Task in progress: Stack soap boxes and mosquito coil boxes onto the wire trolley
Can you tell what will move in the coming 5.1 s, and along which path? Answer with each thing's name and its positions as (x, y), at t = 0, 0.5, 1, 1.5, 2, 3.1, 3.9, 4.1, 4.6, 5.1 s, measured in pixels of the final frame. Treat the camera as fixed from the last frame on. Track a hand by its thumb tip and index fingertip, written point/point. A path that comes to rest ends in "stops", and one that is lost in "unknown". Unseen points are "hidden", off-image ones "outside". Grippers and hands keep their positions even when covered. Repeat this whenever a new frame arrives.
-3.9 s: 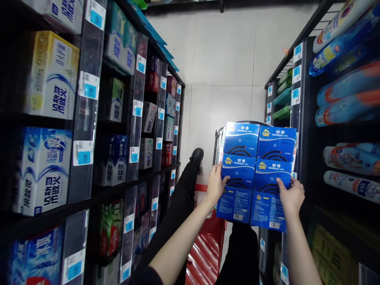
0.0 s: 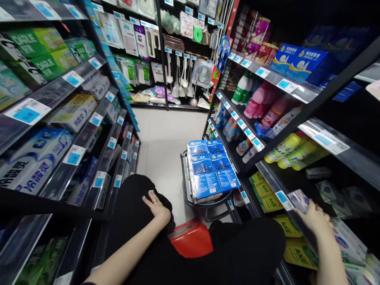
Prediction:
pink and white soap box: (299, 201) (300, 199) (301, 198) (310, 204) (249, 180) (232, 182) (234, 182) (234, 182) stops
left hand: (177, 204)/(166, 197) (182, 214)/(181, 208) unknown
right hand: (296, 203)/(309, 200) (293, 198)/(303, 194) (295, 196)/(303, 190) (325, 197)/(299, 183) (249, 178)/(251, 175) (237, 187)/(230, 178) (246, 183)/(239, 171) (242, 185)/(234, 176) (240, 184)/(232, 176) (239, 184)/(232, 176)

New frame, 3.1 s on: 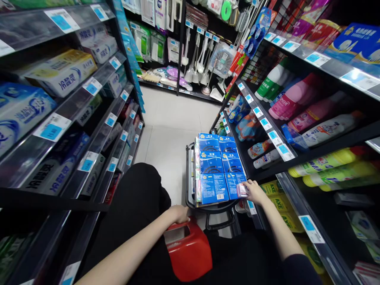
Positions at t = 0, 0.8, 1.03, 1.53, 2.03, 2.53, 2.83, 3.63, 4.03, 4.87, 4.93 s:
pink and white soap box: outside outside outside outside outside outside outside outside outside (249, 168) (248, 169)
left hand: (189, 220)/(188, 210) (188, 219)/(188, 209) (188, 219)/(188, 209) (188, 219)/(188, 208) (188, 218)/(188, 208) (189, 216)/(188, 207) (188, 212)/(188, 204) (190, 215)/(190, 205) (190, 218)/(190, 208) stops
right hand: (249, 196)/(242, 183) (261, 194)/(254, 178) (255, 194)/(246, 182) (253, 193)/(244, 182) (252, 193)/(244, 182) (251, 192)/(244, 179) (302, 212)/(303, 202) outside outside (244, 168)/(250, 168) (242, 168)/(248, 169)

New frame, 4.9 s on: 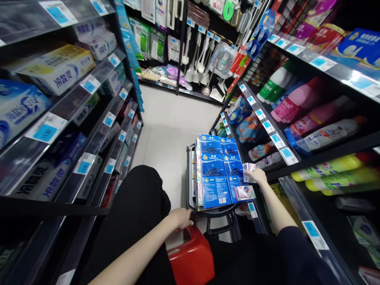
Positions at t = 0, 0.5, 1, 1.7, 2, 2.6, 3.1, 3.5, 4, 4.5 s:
pink and white soap box: (250, 172) (243, 175) (242, 175) (245, 176) stops
pink and white soap box: hidden hidden hidden outside outside (264, 184) (224, 170) (225, 171) (226, 170) (233, 170)
left hand: (192, 222)/(191, 213) (193, 222)/(191, 212) (193, 221)/(191, 212) (192, 218)/(193, 209) (192, 223)/(192, 212) (194, 225)/(193, 213) (193, 222)/(191, 213) (194, 222)/(192, 213) (194, 222)/(192, 214) (218, 184)/(219, 172)
right hand: (245, 171)/(250, 171) (239, 175)/(247, 174) (238, 174)/(249, 173) outside (379, 278)/(379, 262) (266, 186)/(254, 175) (231, 175)/(226, 165) (231, 173)/(227, 166) (234, 177)/(227, 165) (246, 188)/(261, 186)

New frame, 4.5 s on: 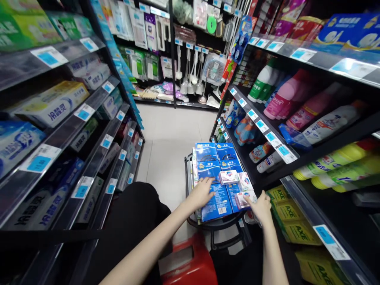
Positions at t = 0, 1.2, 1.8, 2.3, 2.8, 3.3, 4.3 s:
pink and white soap box: (245, 199) (246, 194) (248, 194) (249, 193) (250, 193) (251, 193) (253, 193)
pink and white soap box: (229, 177) (240, 176) (243, 178) (244, 175) (249, 177) (251, 175) (246, 177)
left hand: (214, 194)/(215, 181) (232, 185)/(238, 170) (234, 186)/(243, 173) (236, 181)/(238, 168) (241, 182)/(249, 171) (242, 181)/(252, 175) (236, 183)/(234, 173)
right hand: (246, 195)/(264, 191) (241, 198)/(258, 192) (241, 197)/(258, 190) (256, 196)/(252, 197) stops

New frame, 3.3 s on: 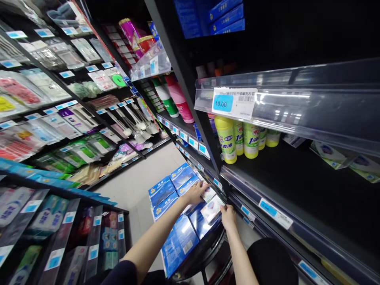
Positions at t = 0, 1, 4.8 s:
pink and white soap box: (200, 192) (194, 199) (193, 204)
left hand: (203, 200)/(211, 186) (194, 209)/(191, 197) outside

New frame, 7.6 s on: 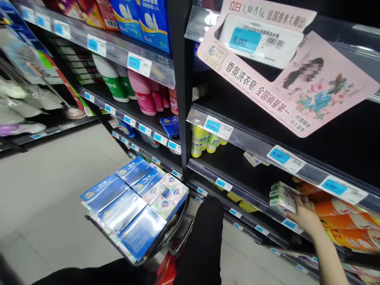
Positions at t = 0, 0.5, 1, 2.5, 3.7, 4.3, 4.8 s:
green and white soap box: (283, 203) (248, 238) outside (137, 230) (138, 224) stops
green and white soap box: (284, 192) (244, 229) outside outside outside outside (118, 240)

